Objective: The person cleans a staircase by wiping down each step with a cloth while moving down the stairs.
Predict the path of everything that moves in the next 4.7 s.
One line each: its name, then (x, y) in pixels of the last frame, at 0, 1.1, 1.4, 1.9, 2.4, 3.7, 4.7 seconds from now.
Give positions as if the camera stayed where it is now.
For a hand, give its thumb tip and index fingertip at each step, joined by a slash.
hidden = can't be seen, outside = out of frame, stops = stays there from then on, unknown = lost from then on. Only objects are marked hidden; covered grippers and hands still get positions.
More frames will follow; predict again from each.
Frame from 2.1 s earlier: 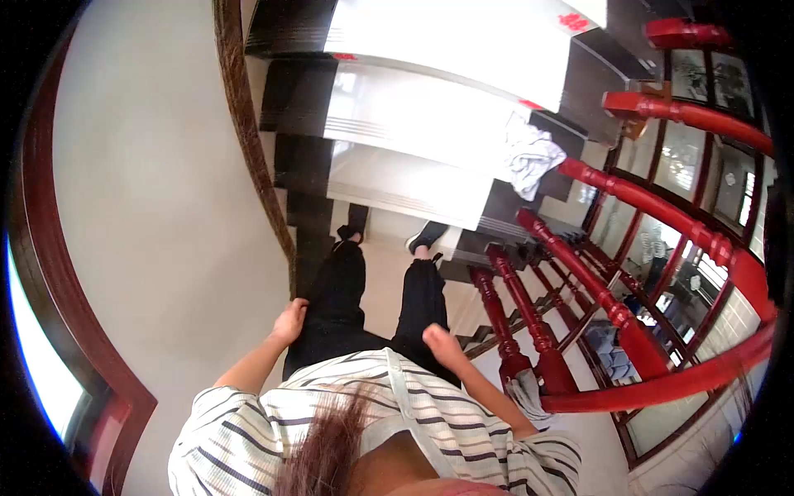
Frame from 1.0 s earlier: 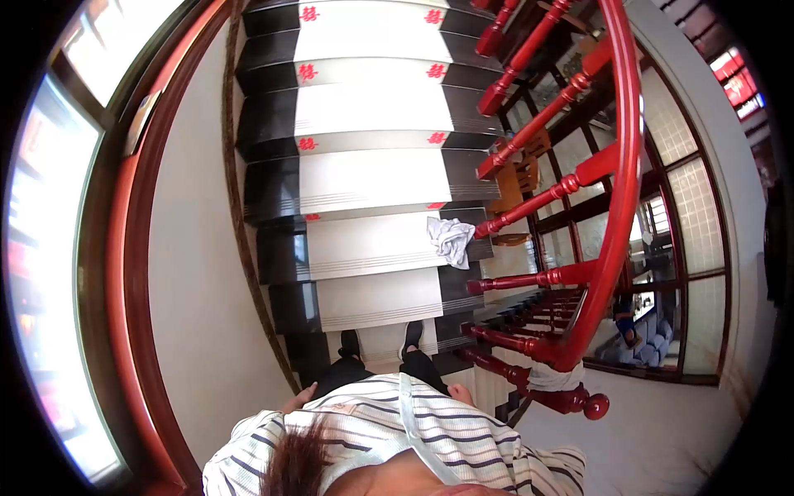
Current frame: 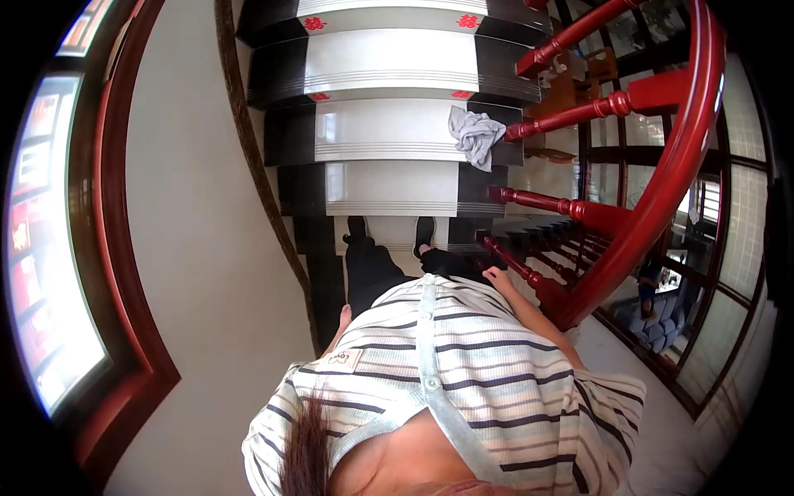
light grey cleaning cloth: (476, 135) (476, 135) (476, 135) (476, 135) (476, 135) (472, 122) (402, 103)
left hand: (349, 294)/(353, 296) (369, 276)/(371, 268) (345, 311)/(350, 306) (323, 295)/(322, 286) (330, 301)/(331, 294) (340, 152)/(340, 134) (333, 151)/(337, 139)
right hand: (480, 270)/(483, 271) (462, 280)/(467, 280) (463, 277)/(467, 279) (435, 288)/(443, 280) (441, 291)/(441, 286) (467, 130)/(475, 119) (391, 93)/(412, 91)

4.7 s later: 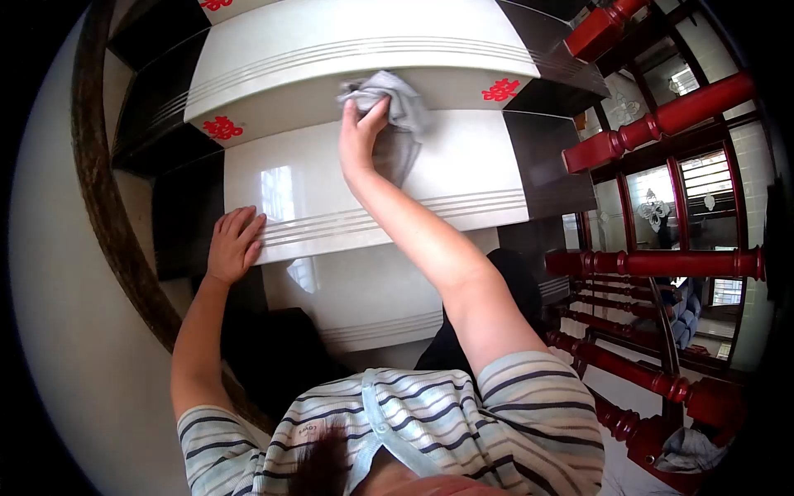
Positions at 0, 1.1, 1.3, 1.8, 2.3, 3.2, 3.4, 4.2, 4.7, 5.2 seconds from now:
light grey cleaning cloth: (391, 109) (325, 151) (325, 151) (363, 130) (201, 162) (141, 179) (149, 169) (164, 203) (171, 212) (139, 262)
left hand: (257, 240)/(261, 214) (253, 238)/(258, 214) (259, 235)/(260, 211) (379, 153)/(393, 136) (195, 176)/(200, 157) (131, 166)/(114, 160) (157, 150)/(135, 147) (147, 197)/(136, 183) (163, 212)/(157, 192) (131, 275)/(128, 252)
right hand: (362, 93)/(404, 91) (405, 45)/(412, 38) (431, 19)/(437, 10) (433, 17)/(442, 20) (434, 19)/(445, 21) (436, 20)/(448, 21) (437, 19)/(449, 21) (441, 20)/(454, 23) stops

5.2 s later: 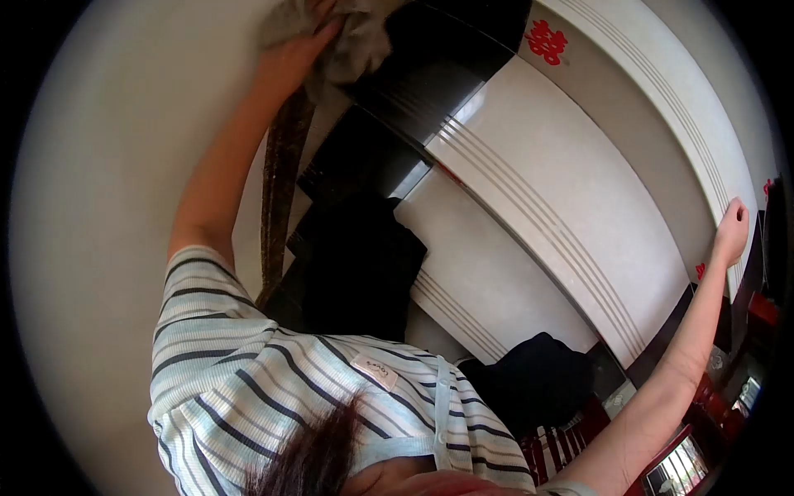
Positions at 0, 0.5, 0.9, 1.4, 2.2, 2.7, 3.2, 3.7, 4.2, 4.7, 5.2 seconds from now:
light grey cleaning cloth: (333, 43) (390, 28) (531, 189) (476, 45) (618, 261) (555, 230) (648, 356) (675, 329) (648, 391) (633, 390) (620, 387)
left hand: (311, 46)/(332, 24) (387, 58)/(392, 48) (489, 186)/(515, 176) (509, 64)/(503, 44) (520, 145)/(530, 116) (515, 130)/(522, 104) (521, 135)/(525, 108) stops
right hand: (736, 195)/(737, 200) (736, 195)/(738, 198) (735, 195)/(737, 197) (738, 194)/(739, 198) (673, 241)/(699, 243) (531, 232)/(543, 207) (649, 349)/(658, 352) (680, 326)/(689, 323) (647, 393)/(658, 393) (631, 398)/(635, 402) (636, 391)/(631, 388)

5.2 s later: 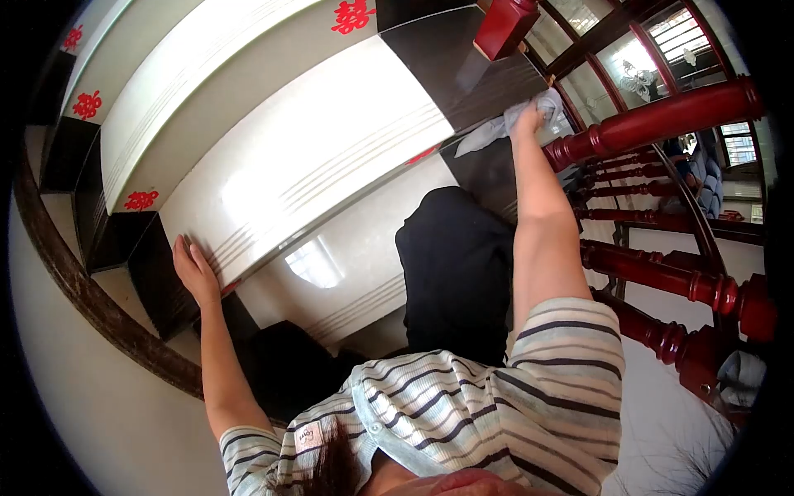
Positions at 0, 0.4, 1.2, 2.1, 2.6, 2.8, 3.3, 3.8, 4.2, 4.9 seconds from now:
light grey cleaning cloth: (524, 119) (483, 147) (502, 195) (488, 190) (475, 171) (486, 138) (328, 234) (381, 204) (296, 262) (310, 243)
left hand: (191, 243)/(179, 233) (193, 242)/(181, 232) (191, 243)/(180, 233) (191, 242)/(179, 234) (191, 243)/(179, 234) (189, 244)/(177, 235) (187, 246)/(175, 237) (189, 252)/(173, 247) (187, 259)/(169, 256) (306, 241)/(298, 245)
right hand: (533, 97)/(531, 103) (486, 140)/(491, 137) (516, 207)/(511, 196) (513, 215)/(514, 205) (492, 188)/(485, 173) (515, 111)/(506, 102) (335, 210)/(338, 197) (362, 187)/(357, 179) (303, 259)/(310, 247) (318, 145)/(312, 123)

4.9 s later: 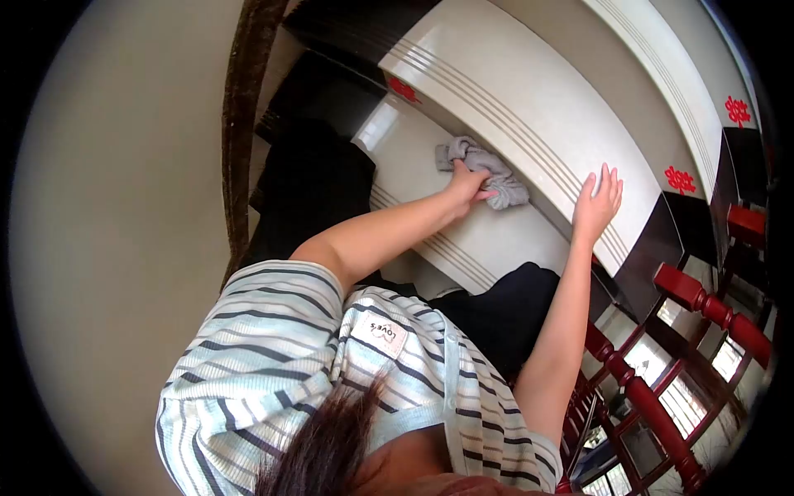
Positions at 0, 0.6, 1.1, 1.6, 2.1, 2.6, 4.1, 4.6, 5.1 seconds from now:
light grey cleaning cloth: (484, 171) (301, 55) (304, 53) (292, 38) (255, 102) (276, 115) (384, 120) (384, 120) (372, 169)
left hand: (490, 169)/(470, 154) (305, 47)/(289, 41) (299, 57)/(287, 44) (273, 59)/(291, 37) (235, 114)/(251, 97) (269, 128)/(266, 115) (353, 43)/(362, 22) unknown

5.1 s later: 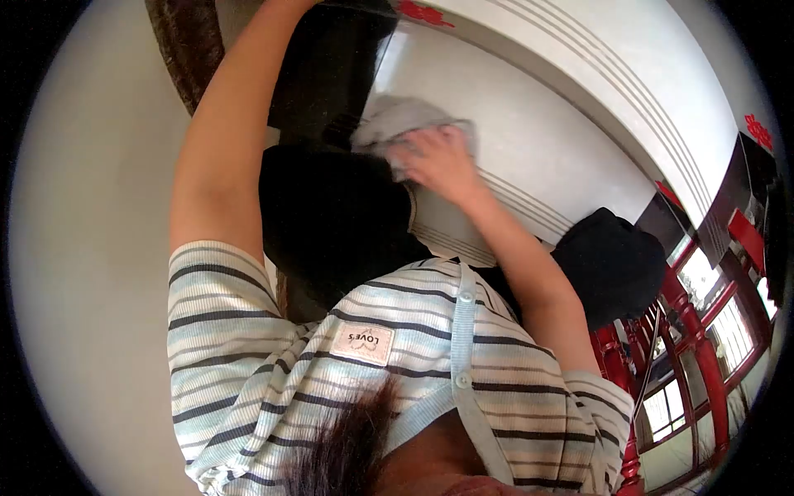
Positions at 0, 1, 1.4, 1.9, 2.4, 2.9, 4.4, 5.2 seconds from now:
light grey cleaning cloth: (409, 131) (640, 202) (662, 243) (649, 227) (656, 295) (647, 289) (618, 210) (643, 265)
right hand: (412, 168)/(397, 144) (633, 205)/(646, 197) (678, 227)/(681, 238) (632, 224)/(645, 224) (670, 290)/(671, 289) (628, 274)/(637, 279) (575, 215)/(593, 196) (621, 256)/(632, 263)

